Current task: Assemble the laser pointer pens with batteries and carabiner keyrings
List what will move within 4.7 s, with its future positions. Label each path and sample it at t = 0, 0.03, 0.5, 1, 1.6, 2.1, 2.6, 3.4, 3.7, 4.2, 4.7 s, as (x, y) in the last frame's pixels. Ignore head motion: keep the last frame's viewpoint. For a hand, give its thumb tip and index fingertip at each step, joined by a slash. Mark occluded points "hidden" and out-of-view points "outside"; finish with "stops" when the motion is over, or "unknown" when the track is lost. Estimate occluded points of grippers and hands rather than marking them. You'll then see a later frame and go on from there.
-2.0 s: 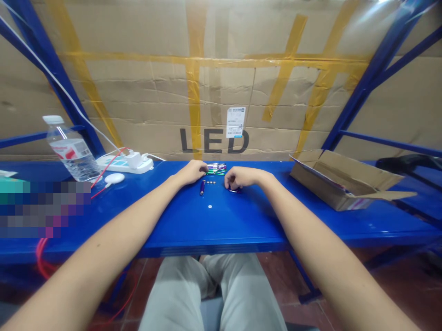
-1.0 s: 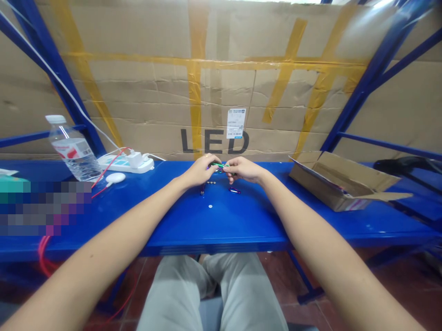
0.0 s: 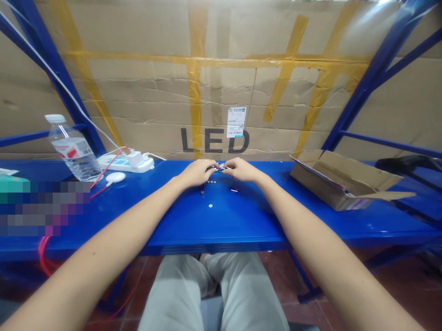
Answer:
left hand: (215, 169)/(219, 169) (214, 169)/(218, 170) (209, 172)/(213, 178) (208, 172)/(214, 176) (211, 170)/(215, 173) (210, 176)/(215, 178) (210, 178)/(213, 180) (209, 179)/(214, 180) (207, 178)/(212, 180) (210, 181)/(212, 182) (208, 172)/(210, 173)

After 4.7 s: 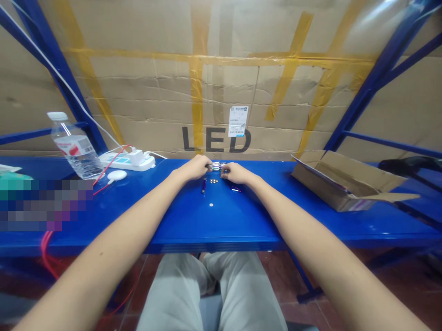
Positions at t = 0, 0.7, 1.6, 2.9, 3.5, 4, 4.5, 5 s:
left hand: (208, 170)/(210, 172) (200, 164)/(200, 164) (199, 183)/(202, 184) (221, 172)/(221, 169) (221, 169)/(223, 168) (219, 167)/(221, 165) (219, 163)/(220, 161) (216, 163)/(215, 162)

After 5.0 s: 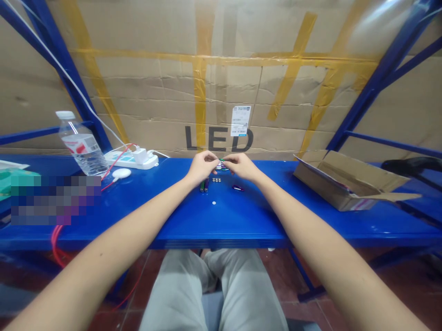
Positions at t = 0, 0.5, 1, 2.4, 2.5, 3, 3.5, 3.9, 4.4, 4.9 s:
green carabiner keyring: (222, 161) (223, 160) (222, 159) (237, 174) (236, 174) (236, 174) (238, 181) (239, 184) stops
left hand: (219, 162)/(218, 161) (221, 160)/(222, 161) (221, 160)/(223, 161) (201, 176)/(206, 177) (202, 176)/(207, 177) (203, 177)/(208, 177) (203, 177)/(208, 178) (203, 176)/(207, 177) (202, 174)/(204, 175) (202, 171)/(204, 174)
right hand: (223, 163)/(220, 166) (225, 160)/(219, 163) (225, 158)/(220, 164) (238, 178)/(236, 176) (238, 178)/(236, 176) (237, 178)/(236, 176) (240, 183)/(238, 181) (241, 184)/(241, 184) stops

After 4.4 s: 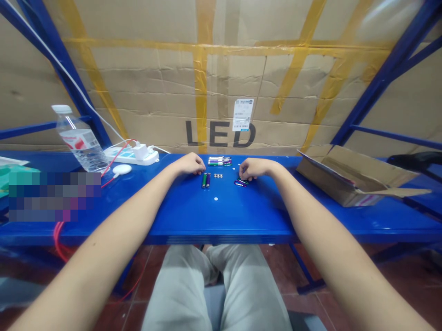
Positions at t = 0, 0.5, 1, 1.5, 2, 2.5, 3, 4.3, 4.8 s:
green laser pointer pen: (215, 165) (215, 165) (215, 165) (215, 166) (222, 157) (221, 161) (219, 163) hidden hidden
green carabiner keyring: hidden hidden (227, 165) (224, 165) (229, 159) (232, 159) (232, 156) (237, 156) (237, 157)
left hand: (203, 170)/(206, 171) (203, 167)/(206, 169) (213, 162)/(216, 164) (211, 168)/(212, 168) (225, 159)/(227, 157) (226, 161)/(224, 162) (223, 157)/(222, 166) (214, 169)/(216, 173) (220, 170)/(220, 173)
right hand: (244, 180)/(243, 180) (245, 179)/(243, 179) (243, 166)/(243, 168) (239, 162)/(237, 164) (224, 160)/(223, 160) (228, 160)/(233, 167) (228, 158)/(229, 164) (235, 158)/(237, 164) (238, 158)/(240, 163)

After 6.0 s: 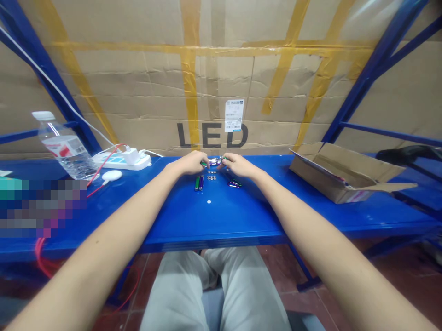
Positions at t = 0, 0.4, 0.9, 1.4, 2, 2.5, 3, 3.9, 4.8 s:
green laser pointer pen: (204, 164) (207, 167) hidden hidden (181, 164) (186, 181) (192, 185) stops
green carabiner keyring: (223, 160) (222, 161) (221, 162) (221, 162) (229, 160) (232, 160) (232, 158) (223, 159) (212, 160)
left hand: (201, 167)/(210, 169) (200, 170)/(214, 170) (199, 172)/(213, 174) (200, 172)/(212, 175) (181, 175)/(185, 169) (187, 179)/(189, 178) (192, 183)/(194, 181) (202, 161)/(203, 158) (212, 162)/(212, 162)
right hand: (222, 161)/(221, 166) (221, 162)/(220, 168) (219, 164)/(218, 169) (219, 163)/(218, 169) (228, 158)/(230, 166) (231, 159)/(232, 166) (230, 159)/(232, 166) (222, 159)/(224, 167) (215, 164)/(206, 162)

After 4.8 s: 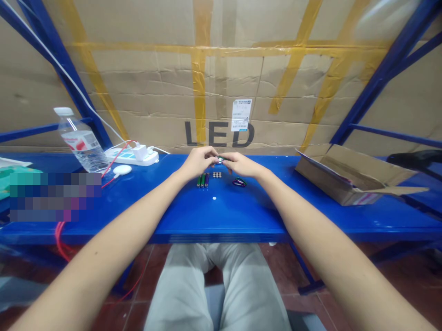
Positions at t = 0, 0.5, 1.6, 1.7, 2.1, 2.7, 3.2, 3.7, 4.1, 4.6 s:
green carabiner keyring: (218, 157) (218, 156) (239, 154) (241, 163) (243, 173) stops
left hand: (219, 160)/(218, 159) (221, 160)/(220, 160) (199, 157)/(199, 154) (196, 159)/(197, 156) (194, 168)/(196, 168) (196, 167)/(198, 166) (194, 166)/(197, 167) (196, 168)/(197, 169) (198, 170)/(200, 173) (199, 172)/(201, 174)
right hand: (221, 162)/(212, 159) (223, 160)/(215, 159) (238, 160)/(236, 158) (240, 166)/(240, 165) (242, 174)/(244, 174) (247, 175)/(242, 174) (243, 176)/(241, 174) stops

